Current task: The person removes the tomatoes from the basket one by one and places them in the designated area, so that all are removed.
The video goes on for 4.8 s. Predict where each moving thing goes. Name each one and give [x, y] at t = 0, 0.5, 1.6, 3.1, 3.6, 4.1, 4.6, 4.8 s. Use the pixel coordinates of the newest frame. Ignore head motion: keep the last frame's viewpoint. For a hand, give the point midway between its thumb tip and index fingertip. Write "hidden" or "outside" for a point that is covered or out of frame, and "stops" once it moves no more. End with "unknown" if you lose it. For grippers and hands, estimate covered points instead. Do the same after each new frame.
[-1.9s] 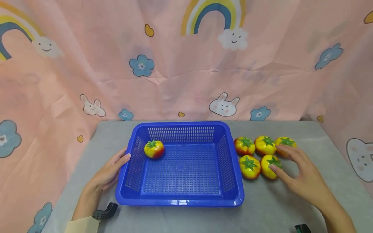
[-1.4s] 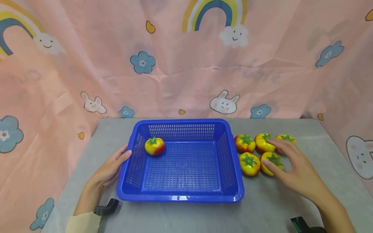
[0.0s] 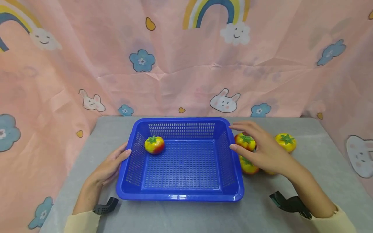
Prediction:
right hand: [235, 137] [223, 134] [187, 130] [160, 142] [159, 145] [158, 147] stops

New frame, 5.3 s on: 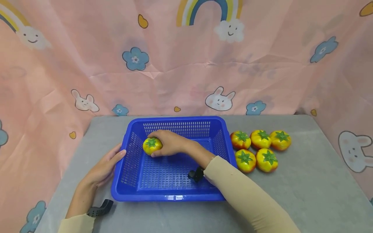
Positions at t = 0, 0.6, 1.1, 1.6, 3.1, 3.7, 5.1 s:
yellow-red tomato: [153, 146] [153, 142] [166, 137] [189, 140] [249, 144] [268, 146] [289, 153]
right hand: [155, 146] [155, 143] [169, 138] [191, 141] [251, 142] [271, 144] [290, 149]

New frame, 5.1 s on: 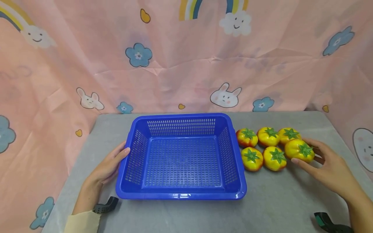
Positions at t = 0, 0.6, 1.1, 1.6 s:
right hand: [300, 147] [298, 153] [297, 154] [296, 155]

